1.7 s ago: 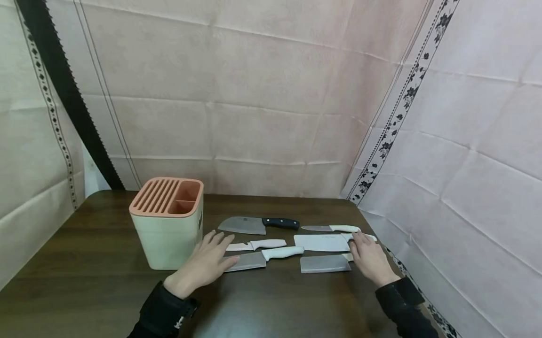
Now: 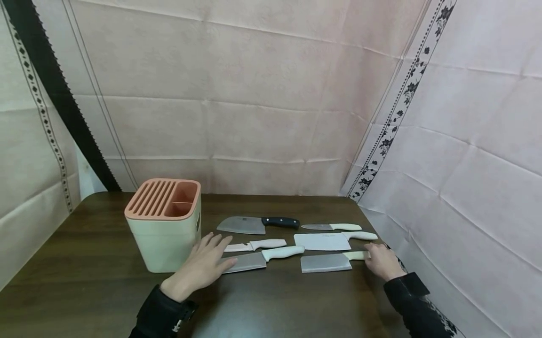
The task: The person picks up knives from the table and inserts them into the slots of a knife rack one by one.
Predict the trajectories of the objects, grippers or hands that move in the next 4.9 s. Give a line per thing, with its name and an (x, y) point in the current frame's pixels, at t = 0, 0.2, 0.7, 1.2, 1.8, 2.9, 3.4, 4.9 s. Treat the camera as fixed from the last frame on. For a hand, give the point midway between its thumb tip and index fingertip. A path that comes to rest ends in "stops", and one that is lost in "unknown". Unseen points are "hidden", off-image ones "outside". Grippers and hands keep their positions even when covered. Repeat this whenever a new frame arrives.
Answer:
steel cleaver with pale green handle: (338, 261) (338, 261) (338, 261) (341, 257) (339, 247) (329, 233) (315, 227) (293, 231)
left hand: (232, 249) (233, 250) (233, 249) (235, 249) (234, 250) (237, 244) (240, 239) (247, 233)
right hand: (365, 254) (369, 258) (370, 258) (374, 252) (372, 230) (337, 192) (325, 186) (301, 186)

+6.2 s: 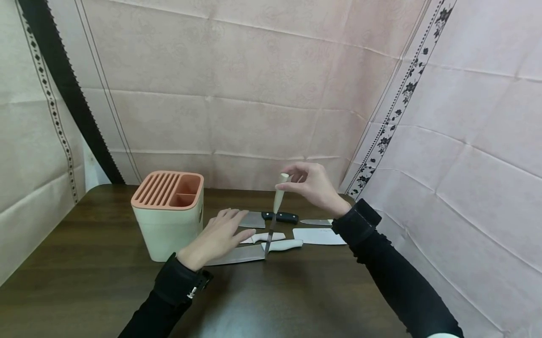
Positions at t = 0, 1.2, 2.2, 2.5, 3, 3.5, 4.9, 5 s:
steel cleaver with pale green handle: (273, 223) (260, 225) (246, 215) (241, 203) (222, 178) (199, 152) (171, 151) (171, 154)
left hand: (249, 221) (259, 210) (253, 193) (243, 181) (223, 153) (199, 119) (171, 123) (173, 126)
right hand: (278, 182) (263, 183) (268, 191) (278, 202) (282, 208) (280, 210) (282, 217) (282, 217)

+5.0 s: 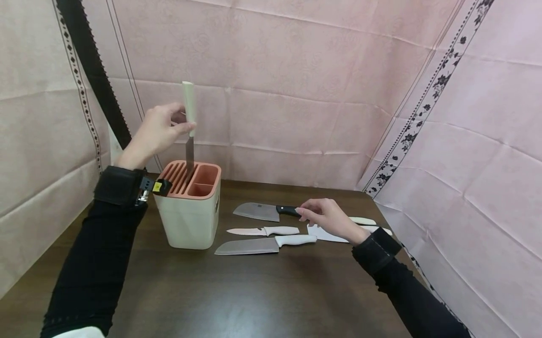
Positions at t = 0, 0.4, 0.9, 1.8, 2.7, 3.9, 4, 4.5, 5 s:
steel cleaver with pale green handle: (190, 146) (196, 158) (204, 160) (205, 163) (200, 159) stops
white cleaver with white handle: (338, 238) (338, 238) (338, 238) (338, 238) (354, 232) (357, 232) (357, 231) (362, 224) (352, 215)
left hand: (192, 119) (195, 134) (198, 149) (196, 158) (196, 158) (195, 167) (197, 167) (209, 168) (223, 171)
right hand: (297, 213) (300, 214) (309, 213) (360, 209) (376, 229) (386, 225) (388, 223) (388, 206) (367, 186)

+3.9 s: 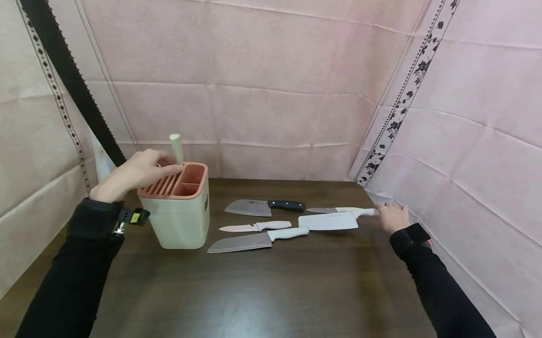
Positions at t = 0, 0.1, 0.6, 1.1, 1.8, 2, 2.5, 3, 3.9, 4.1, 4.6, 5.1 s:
white cleaver with white handle: (341, 221) (342, 220) (342, 211) (326, 200) (307, 193) (303, 192) (296, 195) (290, 199) (278, 196) (273, 195) stops
left hand: (179, 167) (180, 167) (193, 167) (207, 169) (217, 175) (221, 177) (231, 183) (237, 185) (247, 188) (249, 189) (254, 192) (259, 194)
right hand: (376, 214) (378, 212) (376, 195) (354, 176) (326, 162) (324, 160) (321, 157) (316, 158) (307, 158) (304, 160) (300, 161) (295, 162)

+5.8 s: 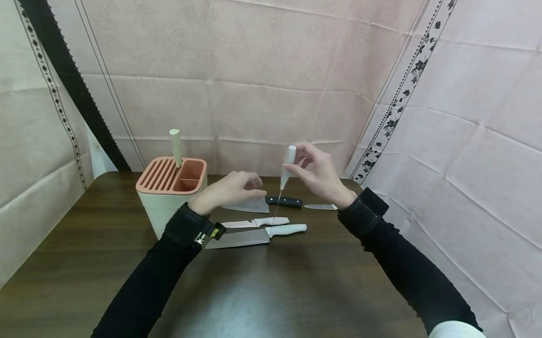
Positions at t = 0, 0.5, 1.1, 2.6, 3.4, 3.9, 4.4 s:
white cleaver with white handle: (279, 195) (274, 196) (266, 196) (227, 166) (187, 141) (157, 128) (146, 118)
left hand: (262, 191) (264, 190) (267, 184) (229, 144) (189, 110) (159, 92) (148, 82)
right hand: (285, 160) (278, 161) (271, 163) (273, 192) (274, 196) (274, 198) (274, 201)

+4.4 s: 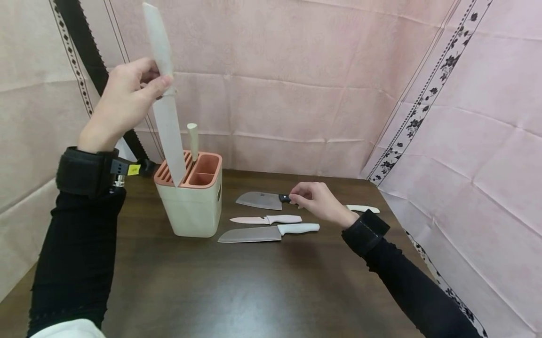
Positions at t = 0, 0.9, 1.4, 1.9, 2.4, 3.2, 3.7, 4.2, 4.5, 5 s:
white cleaver with white handle: (166, 113) (178, 132) (183, 146) (185, 153) (186, 147) (185, 137) (185, 130) stops
left hand: (169, 76) (177, 102) (182, 123) (185, 134) (186, 143) (187, 147) (188, 149) (180, 156) (178, 161) (192, 168)
right hand: (289, 199) (291, 204) (293, 204) (294, 201) (295, 202) (304, 205) (348, 192) (357, 202) (357, 209) (362, 217)

